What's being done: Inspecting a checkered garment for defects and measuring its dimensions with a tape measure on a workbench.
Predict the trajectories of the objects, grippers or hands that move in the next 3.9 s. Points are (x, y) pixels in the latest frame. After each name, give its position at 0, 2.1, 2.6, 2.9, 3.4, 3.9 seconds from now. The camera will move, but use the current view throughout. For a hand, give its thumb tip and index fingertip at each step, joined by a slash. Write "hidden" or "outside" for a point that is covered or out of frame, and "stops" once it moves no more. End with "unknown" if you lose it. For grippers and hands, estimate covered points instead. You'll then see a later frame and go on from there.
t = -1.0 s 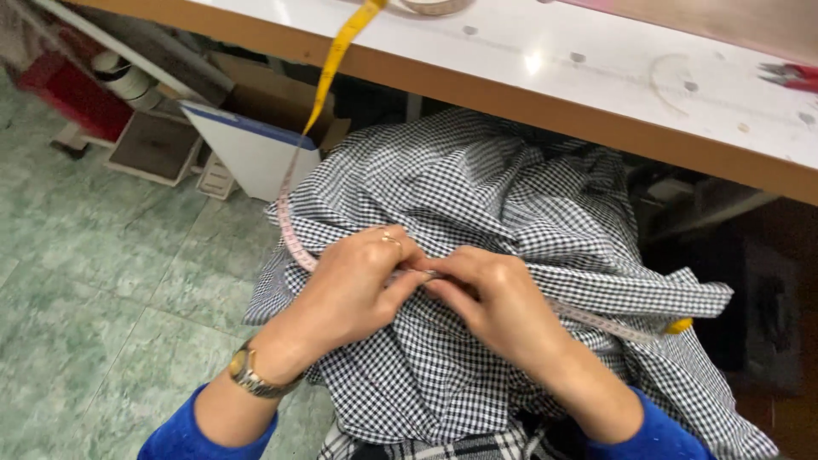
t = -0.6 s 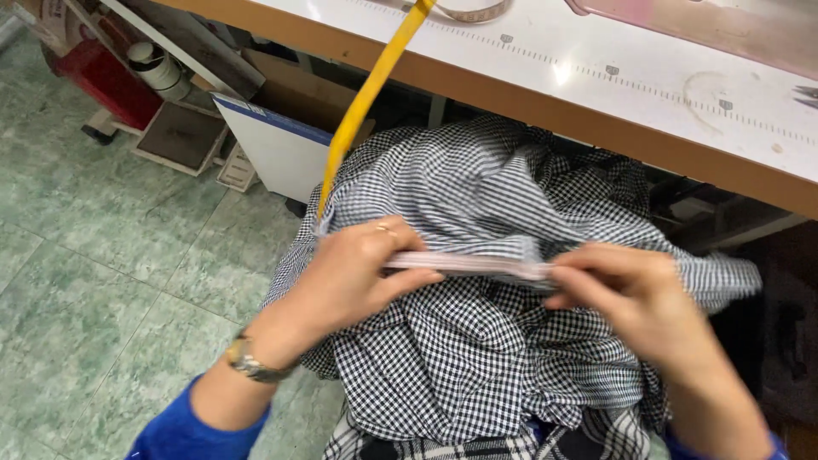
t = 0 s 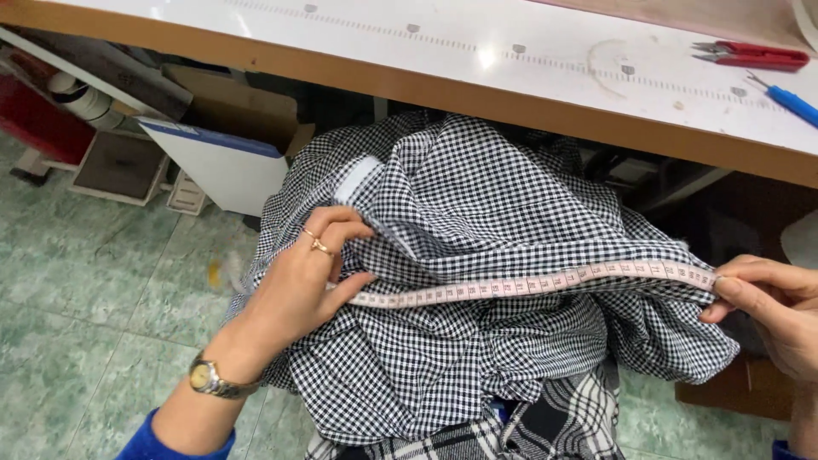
black-and-white gingham shirt: (473, 262) (463, 263) (451, 260) (443, 266) (467, 264) (485, 262)
pink and yellow tape measure: (492, 289) (479, 303) (497, 310) (507, 315) (527, 323) (572, 308)
left hand: (369, 277)/(366, 234) (287, 289)/(248, 240) (155, 208)/(161, 211) (191, 185)/(172, 189) (485, 336)/(481, 302) (456, 292)/(452, 283)

